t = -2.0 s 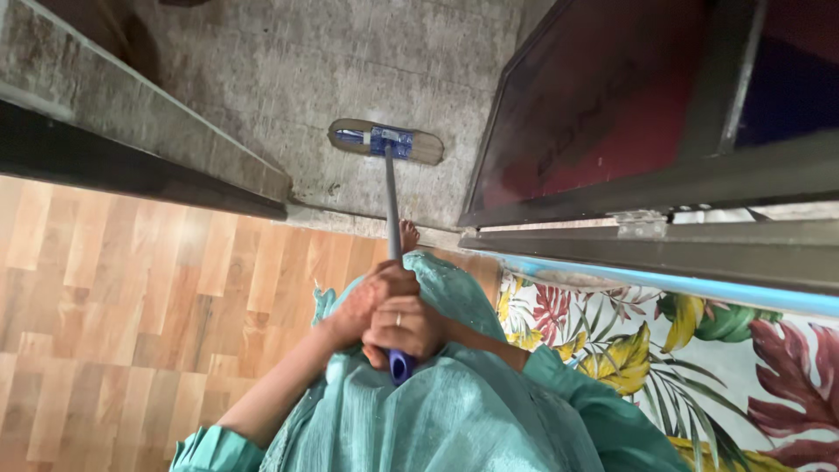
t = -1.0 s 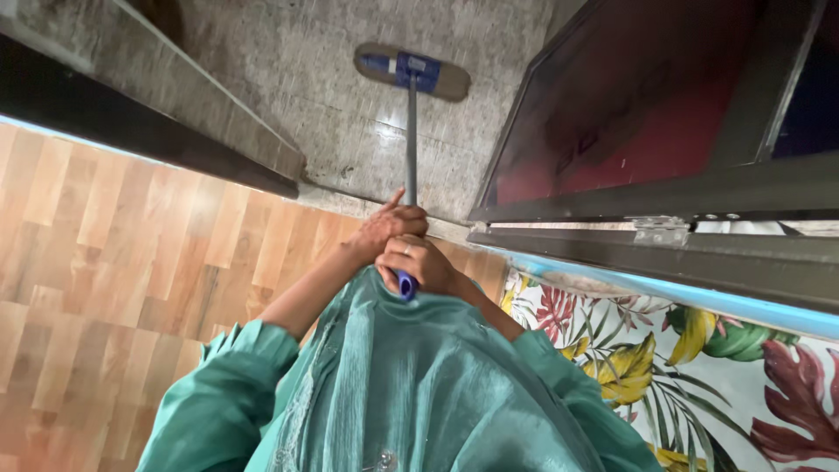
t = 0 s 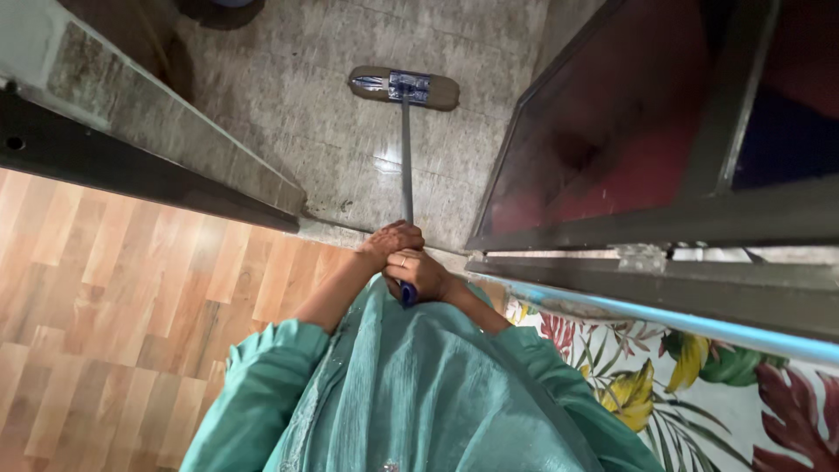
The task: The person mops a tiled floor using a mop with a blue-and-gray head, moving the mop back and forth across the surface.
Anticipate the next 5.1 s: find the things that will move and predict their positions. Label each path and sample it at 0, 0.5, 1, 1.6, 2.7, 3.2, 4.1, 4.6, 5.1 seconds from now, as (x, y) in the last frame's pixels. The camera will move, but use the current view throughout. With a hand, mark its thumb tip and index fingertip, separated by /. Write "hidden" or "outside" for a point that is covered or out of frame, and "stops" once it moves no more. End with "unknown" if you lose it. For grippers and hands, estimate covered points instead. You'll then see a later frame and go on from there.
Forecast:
flat mop with blue-and-gray head: (406, 155) (404, 222) (402, 140) (406, 219) (404, 187) (419, 181) (399, 223) (393, 142) (395, 162)
left hand: (412, 255)/(419, 250) (431, 337)/(430, 323) (410, 255)/(415, 247) (429, 309)/(433, 297) (429, 273)/(435, 264) (450, 289)/(455, 282) (450, 322)/(455, 314) (428, 248)/(434, 242) (415, 258)/(421, 254)
right hand: (389, 283)/(389, 278) (395, 354)/(396, 351) (386, 278)/(385, 271) (395, 337)/(396, 336) (403, 305)/(400, 299) (423, 314)/(427, 308) (420, 356)/(420, 354) (405, 272)/(402, 268) (389, 293)/(385, 288)

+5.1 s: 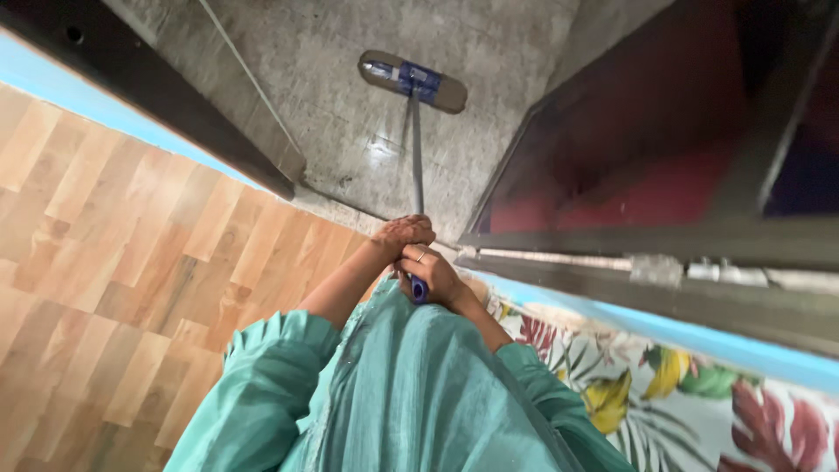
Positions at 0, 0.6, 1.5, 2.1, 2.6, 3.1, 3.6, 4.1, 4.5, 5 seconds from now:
flat mop with blue-and-gray head: (417, 151) (419, 225) (421, 193) (420, 215) (408, 167) (413, 225) (413, 159) (409, 204) (410, 225) (428, 157)
left hand: (417, 250)/(423, 247) (434, 336)/(437, 330) (425, 284)/(427, 282) (431, 322)/(432, 317) (400, 261)/(403, 255) (431, 321)/(437, 306) (409, 258)/(416, 250) (420, 300)/(430, 293) (427, 347)/(432, 330) (439, 265)/(446, 255)
right hand: (398, 277)/(395, 271) (402, 365)/(407, 364) (403, 326)/(397, 315) (405, 345)/(407, 342) (379, 299)/(373, 291) (404, 342)/(401, 341) (392, 282)/(388, 274) (398, 326)/(391, 324) (392, 360)/(395, 355) (422, 264)/(419, 259)

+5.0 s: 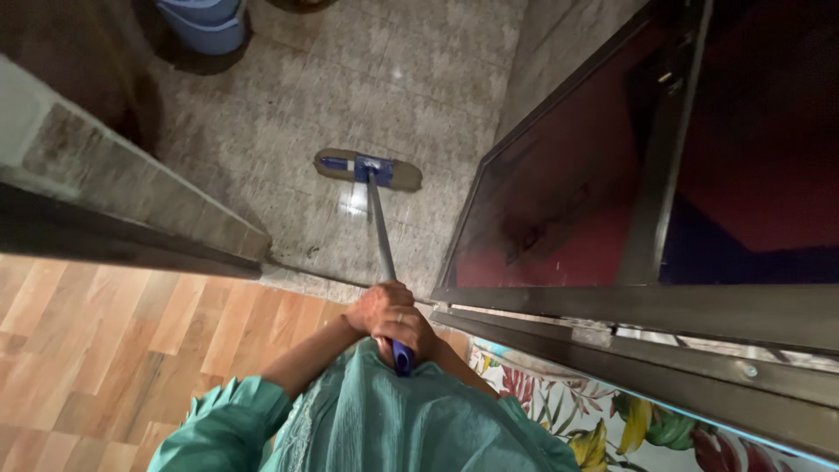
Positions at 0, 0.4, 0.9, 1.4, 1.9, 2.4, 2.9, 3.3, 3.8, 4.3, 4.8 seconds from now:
flat mop with blue-and-gray head: (380, 227) (384, 206) (369, 266) (366, 250) (370, 193) (359, 233) (354, 281) (322, 197) (315, 207) (343, 336) (329, 247)
left hand: (403, 333)/(409, 321) (394, 300)/(395, 296) (387, 364)/(383, 361) (391, 356)/(386, 352) (405, 300)/(404, 298) (412, 316)/(415, 311) (441, 366)/(442, 344) (402, 275)/(409, 257) (386, 283)/(389, 273) (416, 412)/(425, 391) (393, 323)/(398, 309)
right hand: (381, 339)/(377, 334) (371, 325)/(366, 322) (356, 396)/(350, 395) (355, 387)/(352, 386) (381, 326)/(375, 322) (386, 362)/(379, 361) (414, 407)/(412, 402) (375, 306)/(369, 294) (356, 318)/(345, 313) (375, 439)/(368, 438) (360, 368)/(356, 368)

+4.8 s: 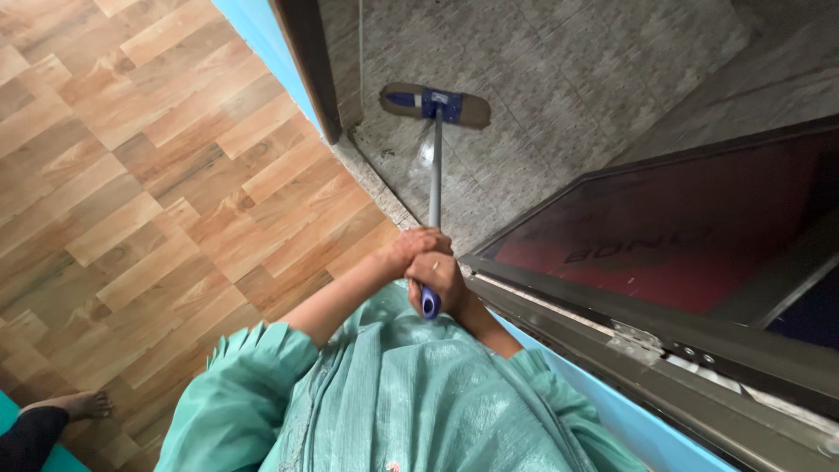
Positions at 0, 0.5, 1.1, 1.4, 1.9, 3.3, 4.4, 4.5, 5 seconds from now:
flat mop with blue-and-gray head: (437, 168) (421, 221) (428, 190) (428, 169) (439, 226) (440, 223) (444, 219) (437, 226) (450, 205)
left hand: (436, 266)/(447, 257) (427, 309)/(438, 301) (399, 311)/(418, 284) (410, 263)/(420, 250) (414, 322)/(430, 315) (409, 314)/(417, 310) (405, 309)/(416, 296) (409, 319)/(418, 308) (417, 290)/(423, 285)
right hand: (413, 281)/(411, 279) (389, 339)/(384, 339) (374, 313)/(375, 309) (387, 278)/(384, 275) (392, 338)/(390, 329) (381, 333)/(381, 326) (375, 319)/(377, 313) (379, 329)/(381, 324) (393, 300)/(396, 295)

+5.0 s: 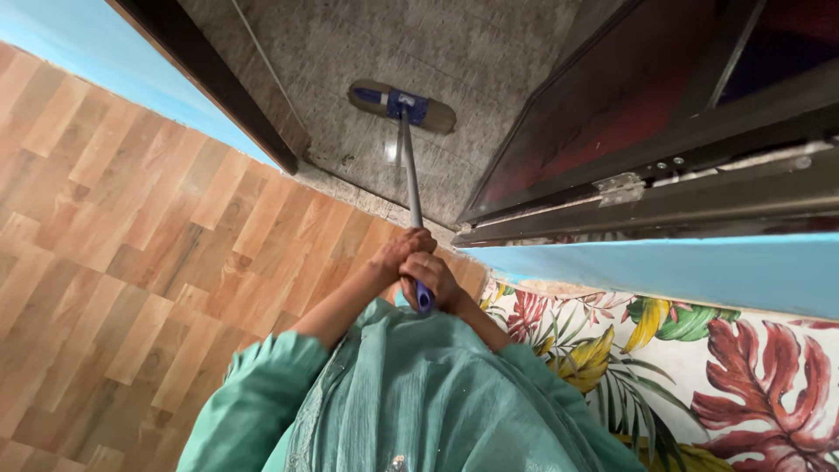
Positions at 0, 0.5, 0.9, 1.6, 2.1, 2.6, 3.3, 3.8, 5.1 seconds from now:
flat mop with blue-and-gray head: (412, 170) (420, 199) (426, 194) (404, 181) (400, 177) (404, 159) (394, 165) (401, 165) (423, 194)
left hand: (425, 263)/(427, 255) (436, 293)/(442, 279) (439, 297)/(441, 286) (421, 274)/(423, 267) (418, 283)/(427, 277) (412, 253)/(415, 250) (407, 269)/(417, 261) (421, 262)/(426, 257) (449, 298)/(455, 289)
right hand: (403, 279)/(403, 273) (407, 312)/(406, 301) (413, 319)/(418, 305) (399, 299)/(391, 292) (394, 304)/(395, 298) (399, 285)/(389, 278) (396, 299)/(385, 291) (405, 289)/(401, 282) (436, 332)/(440, 316)

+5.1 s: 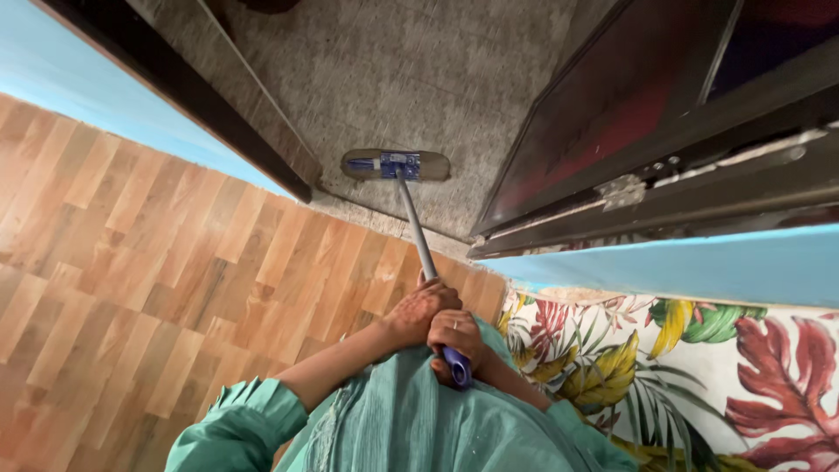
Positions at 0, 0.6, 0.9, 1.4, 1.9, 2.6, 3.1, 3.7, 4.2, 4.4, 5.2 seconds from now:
flat mop with blue-and-gray head: (414, 223) (401, 212) (417, 227) (391, 195) (418, 227) (393, 164) (405, 207) (392, 170) (395, 188) (395, 187) (388, 171)
left hand: (449, 325)/(455, 315) (427, 302)/(435, 288) (462, 326)/(471, 315) (420, 290)/(427, 279) (455, 331)/(461, 317) (415, 241)/(418, 233) (433, 316)/(439, 307) (404, 258)/(408, 249) (429, 283)/(419, 278) (433, 286)/(418, 279) (409, 261)/(415, 249)
right hand: (430, 363)/(435, 346) (416, 339)/(413, 328) (460, 358)/(455, 340) (409, 314)/(403, 307) (450, 344)/(443, 340) (399, 257)/(394, 253) (410, 339)/(409, 329) (382, 274)/(376, 265) (374, 323)/(369, 308) (389, 350)/(381, 321) (382, 280)/(374, 277)

